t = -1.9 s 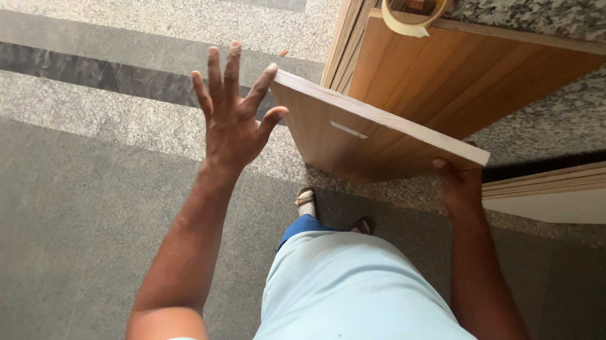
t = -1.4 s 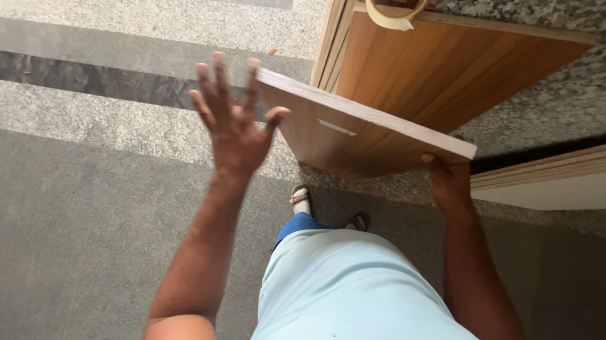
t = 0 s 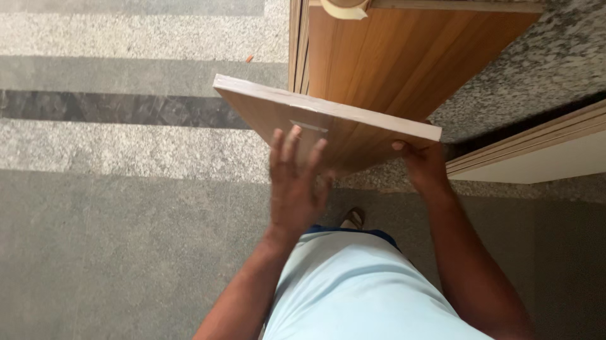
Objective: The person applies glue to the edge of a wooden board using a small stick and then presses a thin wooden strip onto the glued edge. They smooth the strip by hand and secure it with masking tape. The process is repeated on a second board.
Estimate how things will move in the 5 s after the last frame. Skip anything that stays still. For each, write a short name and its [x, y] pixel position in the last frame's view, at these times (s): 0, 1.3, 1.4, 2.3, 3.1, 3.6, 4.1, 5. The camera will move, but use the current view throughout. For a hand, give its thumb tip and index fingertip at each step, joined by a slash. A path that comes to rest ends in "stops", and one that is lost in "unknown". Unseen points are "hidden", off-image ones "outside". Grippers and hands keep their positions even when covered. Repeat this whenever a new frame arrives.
wooden board with white label: [327, 130] [323, 133] [322, 132] [328, 137] [327, 139] [328, 138] [322, 129] [310, 126]
thin wooden edge strip: hidden hidden hidden outside outside [373, 17] [422, 185] [317, 98]
masking tape roll: [345, 6] outside outside outside [333, 5] stops
left hand: [332, 168]/[321, 140] [356, 30]/outside [353, 15]/outside [354, 33]/[350, 19] [355, 12]/outside [334, 67]/[328, 62] [229, 186]/[233, 178] [194, 68]/[195, 64]
right hand: [393, 142]/[400, 131] [386, 144]/[400, 138] [387, 144]/[401, 138] [387, 149]/[397, 139] [386, 153]/[395, 144] [386, 151]/[397, 140] [470, 130]/[412, 120] [451, 114]/[442, 131]

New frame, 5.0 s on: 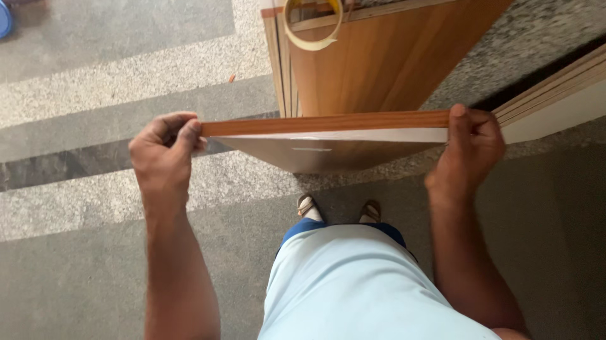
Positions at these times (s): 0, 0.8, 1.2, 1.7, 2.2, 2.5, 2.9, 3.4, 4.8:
wooden board with white label: [320, 151] [315, 144] [322, 142] [323, 144] [314, 144] [315, 145] [316, 143] [314, 142] [292, 159]
left hand: [194, 121]/[194, 116] [198, 111]/[196, 108] [210, 112]/[208, 110] [210, 115]/[209, 113] [227, 126]/[228, 110] [226, 128]/[226, 112] [268, 150]/[286, 106] [256, 159]/[205, 107] [241, 139]/[242, 129]
right hand: [459, 108]/[453, 126] [448, 116]/[451, 133] [451, 116]/[453, 130] [448, 122]/[470, 102] [412, 137]/[417, 113] [414, 135]/[421, 114] [414, 132]/[420, 110] [412, 131]/[417, 109] [286, 152]/[299, 124]

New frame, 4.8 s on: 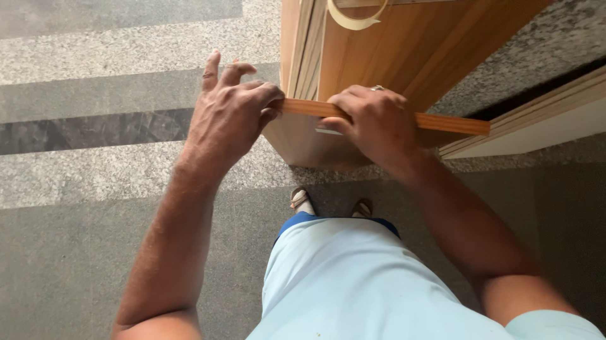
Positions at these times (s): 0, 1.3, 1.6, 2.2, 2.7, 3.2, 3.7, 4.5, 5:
wooden board with white label: [327, 139] [362, 141] [367, 142] [372, 140] [347, 135] [350, 136] [348, 136] [330, 150] [319, 139]
masking tape roll: [357, 10] [357, 10] [357, 10] [357, 10] [357, 10] [357, 10] [357, 10] [268, 144] [247, 144]
left hand: [277, 113]/[279, 102] [350, 155]/[349, 94] [352, 155]/[350, 99] [353, 164]/[354, 106] [253, 113]/[263, 59] [257, 114]/[270, 71] [333, 52]/[345, 5] [277, 164]/[265, 139] [246, 141]/[256, 154]
right hand: [321, 130]/[337, 104] [380, 178]/[404, 113] [402, 172]/[435, 114] [402, 172]/[427, 112] [459, 148]/[462, 108] [469, 143]/[469, 99] [370, 132]/[379, 92] [275, 144]/[271, 117] [247, 68]/[251, 74]

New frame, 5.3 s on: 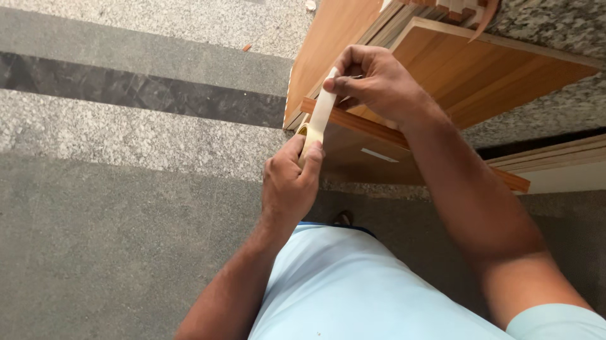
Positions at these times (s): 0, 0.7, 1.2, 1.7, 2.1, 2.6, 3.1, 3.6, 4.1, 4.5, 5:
wooden board with white label: [383, 157] [383, 157] [381, 155] [377, 164] [405, 153] [391, 168] [391, 162] [391, 162] [391, 162] [389, 161] [382, 167]
masking tape roll: [309, 142] [301, 135] [306, 131] [307, 128] [310, 126] [334, 153] [355, 157] [339, 151] [340, 154] [342, 150] [340, 143]
left hand: [317, 141]/[317, 153] [310, 129]/[313, 150] [314, 119]/[318, 150] [315, 115]/[319, 148] [307, 120]/[313, 143] [342, 167]/[348, 156] [362, 160]/[360, 162] [343, 142]/[341, 153] [346, 126]/[344, 153] [343, 125]/[343, 151] [332, 128]/[340, 146]
right hand: [329, 82]/[337, 78] [323, 92]/[330, 91] [320, 95]/[315, 97] [316, 109]/[325, 97] [312, 116]/[334, 101] [338, 140]/[339, 91] [347, 121]/[355, 125] [357, 90]/[362, 92] [349, 107]/[345, 117] [347, 122]/[360, 113] [342, 122]/[361, 97]

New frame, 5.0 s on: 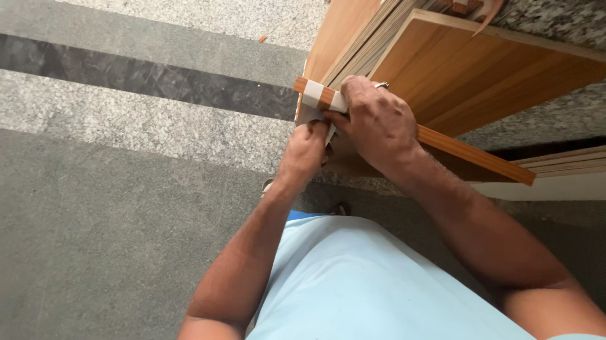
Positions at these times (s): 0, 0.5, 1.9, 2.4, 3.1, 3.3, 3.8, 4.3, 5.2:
wooden board with white label: [369, 164] [382, 168] [382, 161] [382, 172] [372, 160] [411, 165] [411, 165] [411, 165] [396, 166]
masking tape roll: [328, 138] [339, 155] [349, 168] [347, 166] [360, 189] [368, 174] [380, 166] [377, 171] [372, 164]
left hand: [321, 122]/[330, 140] [346, 166]/[353, 156] [354, 149]/[357, 171] [352, 143]/[354, 164] [367, 180]/[371, 192] [375, 192]/[386, 187] [390, 163]/[391, 184] [383, 154]/[384, 170] [372, 147]/[379, 165]
right hand: [328, 117]/[349, 91] [344, 136]/[352, 90] [360, 114]/[364, 114] [358, 136]/[369, 132] [358, 139]/[378, 115] [384, 171]/[389, 123] [411, 106]/[414, 109] [390, 128]/[389, 133] [380, 142]/[406, 128]

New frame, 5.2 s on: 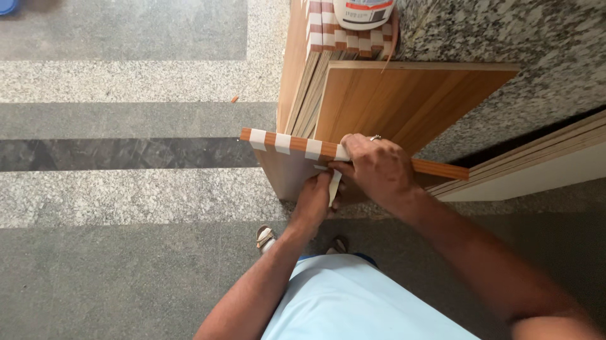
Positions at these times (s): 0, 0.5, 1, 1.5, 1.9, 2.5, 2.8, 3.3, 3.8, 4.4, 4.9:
wooden board with white label: [346, 183] [328, 177] [329, 182] [344, 185] [346, 180] [336, 186] [336, 186] [336, 186] [336, 186] [340, 183] [350, 182]
masking tape roll: [333, 187] [338, 203] [270, 97] [280, 112] [312, 178] [358, 203] [360, 201] [361, 200] [359, 208] [384, 234] [392, 206]
left hand: [329, 172]/[341, 187] [337, 195]/[342, 204] [308, 113]/[291, 112] [317, 127]/[295, 116] [323, 198]/[329, 178] [368, 206]/[372, 216] [366, 199]/[374, 212] [361, 186]/[368, 204] [360, 182]/[369, 199] [393, 229]/[398, 233] [403, 208]/[409, 222]
right hand: [331, 165]/[351, 149] [320, 163]/[346, 149] [339, 158]/[335, 134] [365, 183]/[375, 156] [368, 172]/[373, 155] [375, 157]/[376, 158] [371, 150]/[374, 147] [361, 162]/[359, 163] [365, 188]/[375, 170] [364, 190]/[375, 162] [408, 159]/[409, 162]

